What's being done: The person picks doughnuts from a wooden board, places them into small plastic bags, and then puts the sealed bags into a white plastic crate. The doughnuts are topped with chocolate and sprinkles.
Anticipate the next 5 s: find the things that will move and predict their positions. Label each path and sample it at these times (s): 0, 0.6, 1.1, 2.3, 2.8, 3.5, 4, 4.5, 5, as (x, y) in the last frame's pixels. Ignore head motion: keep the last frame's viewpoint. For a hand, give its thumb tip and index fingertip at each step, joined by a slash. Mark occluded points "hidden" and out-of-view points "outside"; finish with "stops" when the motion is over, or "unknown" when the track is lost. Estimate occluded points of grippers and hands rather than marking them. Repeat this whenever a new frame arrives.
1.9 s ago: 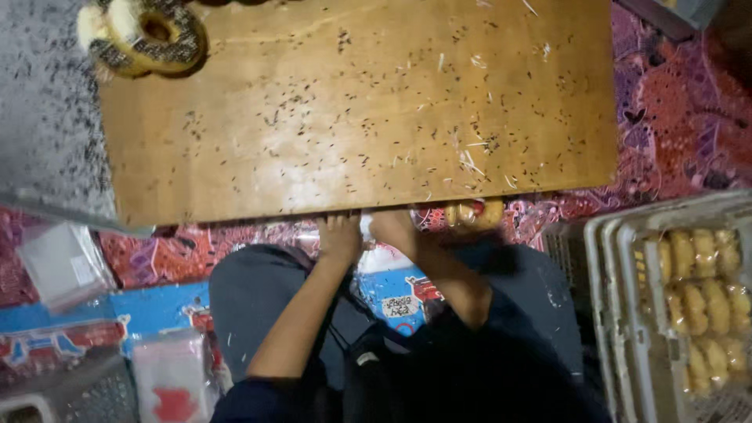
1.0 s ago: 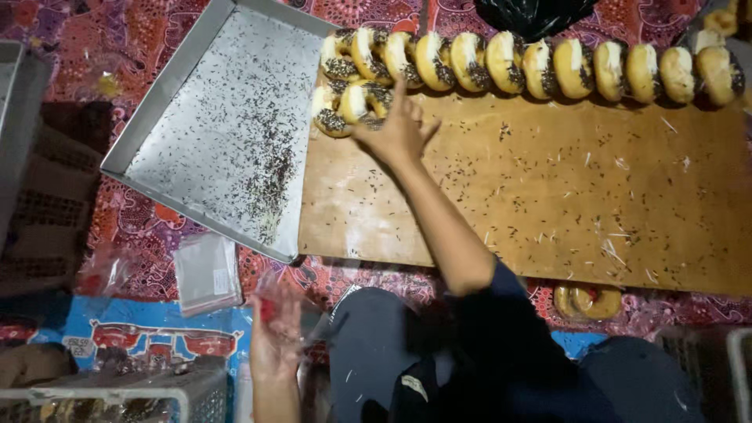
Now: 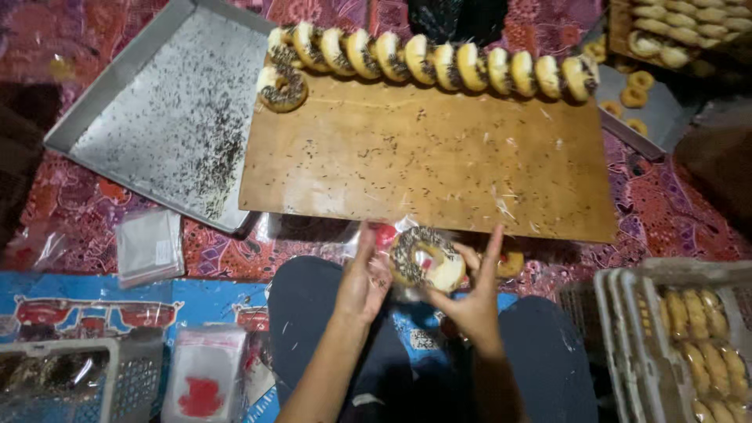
chocolate sprinkle doughnut: (425, 258) (465, 317) (480, 415) (381, 306) (469, 290) outside hidden hidden hidden
clear plastic bag with red logo: (385, 239) (473, 325) outside (386, 306) (486, 292) outside hidden hidden hidden
clear plastic bag with red logo: (433, 275) (433, 275) (433, 275) (433, 275) (433, 275) (433, 275) (417, 273) (407, 275) (245, 262)
bagged doughnuts bunch: (508, 263) (508, 263) (508, 263) (508, 263) (579, 328) outside hidden hidden hidden
left hand: (377, 235)/(387, 221) (450, 288)/(459, 289) (477, 383)/(484, 380) (363, 326)/(360, 316) (456, 302)/(454, 288) (461, 351)/(468, 335) (411, 287)/(397, 258) (396, 266)/(372, 244) (222, 255)/(240, 238)
right hand: (421, 289)/(495, 229) (501, 322)/(506, 304) (551, 355)/(560, 342) (407, 305)/(407, 292) (498, 298)/(486, 293) outside (432, 263)/(433, 247) (418, 282)/(415, 275) (274, 124)/(318, 64)

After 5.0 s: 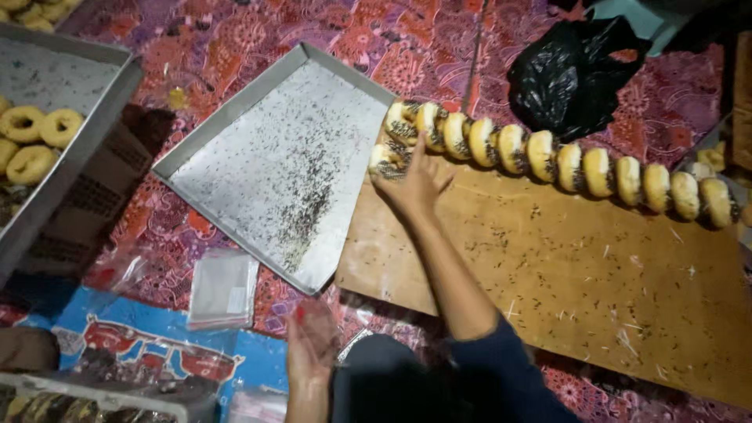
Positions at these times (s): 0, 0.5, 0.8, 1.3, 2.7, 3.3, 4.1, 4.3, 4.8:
chocolate sprinkle doughnut: (389, 162) (436, 239) (459, 347) (502, 382) outside (453, 405) (566, 373) stops
chocolate sprinkle doughnut: (718, 202) (718, 202) (718, 202) (718, 202) (718, 202) (718, 202) (718, 202) (718, 202) (744, 203)
clear plastic bag with red logo: (313, 325) (335, 311) (397, 309) (496, 374) outside (452, 409) (566, 373) stops
clear plastic bag with red logo: hidden hidden hidden (512, 384) (512, 384) (512, 384) (490, 378) (462, 366) (419, 357)
left hand: (289, 314)/(310, 297) (318, 316)/(327, 297) (365, 308)/(383, 288) (494, 371)/(492, 361) outside outside/(424, 399) (473, 372)/(465, 338) (471, 364)/(456, 336) (422, 323)/(420, 324)
right hand: (371, 189)/(427, 136) (432, 268)/(491, 211) (460, 367)/(533, 304) outside/(625, 414) outside (479, 407)/(481, 386) (481, 381)/(481, 354) (524, 365)/(522, 333) (702, 197)/outside

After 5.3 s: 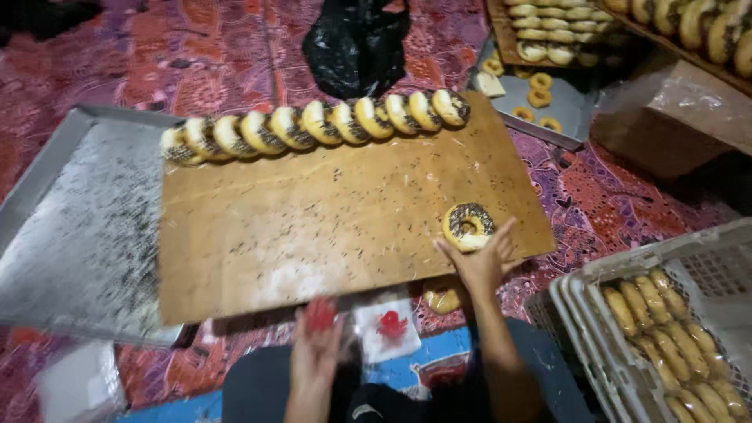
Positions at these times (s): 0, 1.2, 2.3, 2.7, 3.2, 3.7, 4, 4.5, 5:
chocolate sprinkle doughnut: (469, 227) (435, 395) (394, 397) outside outside outside outside (423, 293) (458, 294)
clear plastic bag with red logo: (320, 317) (367, 358) (392, 393) outside outside outside outside (423, 293) (458, 294)
left hand: (298, 316)/(317, 302) (394, 374)/(365, 325) (397, 380)/(361, 336) outside outside/(377, 422) outside outside (348, 375)/(340, 355) (376, 336)/(359, 309)
right hand: (448, 242)/(518, 217) (430, 419)/(514, 343) (420, 383)/(419, 372) outside/(435, 416) outside (322, 416)/(322, 411) (329, 406)/(327, 406) (433, 297)/(434, 291) (370, 308)/(362, 289)

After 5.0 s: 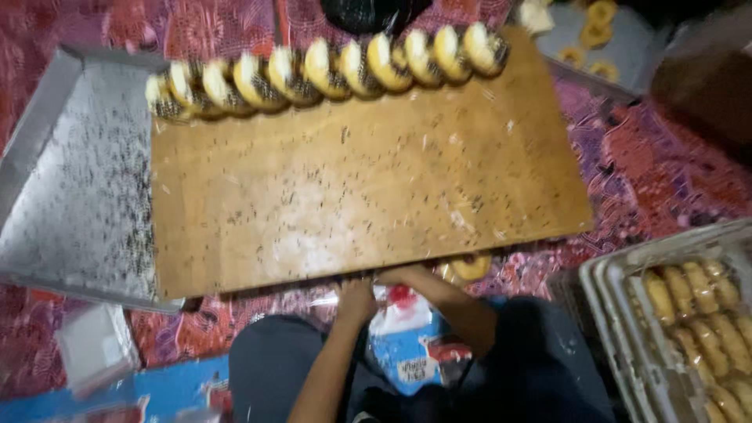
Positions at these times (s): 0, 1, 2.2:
chocolate sprinkle doughnut: (485, 49) (492, 175) (441, 351)
clear plastic bag with red logo: (397, 300) (292, 300) outside
left hand: (383, 302)/(366, 274) (273, 302)/(290, 294) (406, 354)/(414, 329)
right hand: (377, 274)/(369, 254) (491, 191)/(540, 126) (430, 410)/(542, 358)

